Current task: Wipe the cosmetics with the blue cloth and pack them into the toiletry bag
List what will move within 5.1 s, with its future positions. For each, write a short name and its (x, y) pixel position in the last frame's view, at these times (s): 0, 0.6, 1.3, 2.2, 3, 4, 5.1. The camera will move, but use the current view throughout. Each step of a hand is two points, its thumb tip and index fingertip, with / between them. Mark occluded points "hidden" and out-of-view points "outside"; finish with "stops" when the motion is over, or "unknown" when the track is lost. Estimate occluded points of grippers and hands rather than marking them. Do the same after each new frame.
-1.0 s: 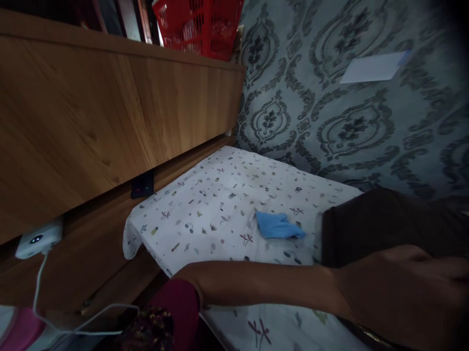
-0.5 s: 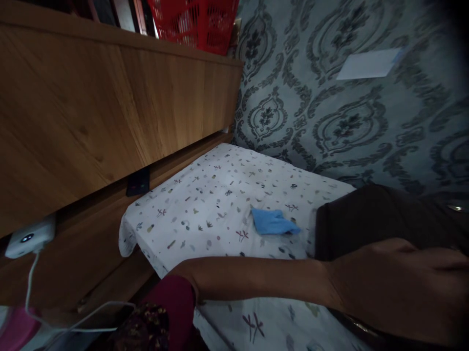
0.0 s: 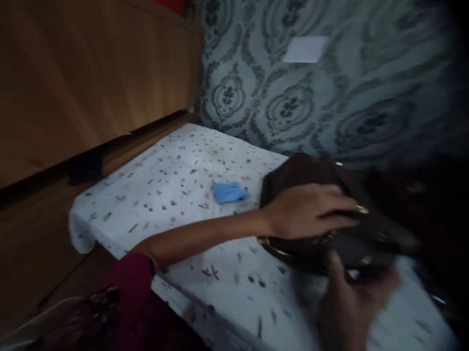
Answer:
brown leather toiletry bag: (326, 207) (341, 219) (350, 223) (352, 222) (357, 225) (348, 219) (351, 222)
left hand: (353, 221)/(356, 219) (370, 219)/(354, 224) (376, 226)/(350, 230) (376, 250)/(352, 253) (431, 260)/(418, 263) (384, 263)/(420, 250) (356, 247)/(398, 241)

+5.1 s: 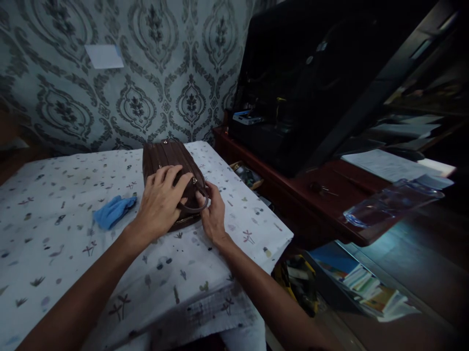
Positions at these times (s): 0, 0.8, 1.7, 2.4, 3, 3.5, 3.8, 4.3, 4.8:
right hand: (197, 193)/(201, 181) (201, 187)/(201, 174) (195, 188)/(203, 167) (196, 190)/(202, 163) (196, 189)/(202, 167) (196, 192)/(202, 166) (192, 191)/(201, 172) (194, 193)/(202, 174) (192, 193)/(201, 178)

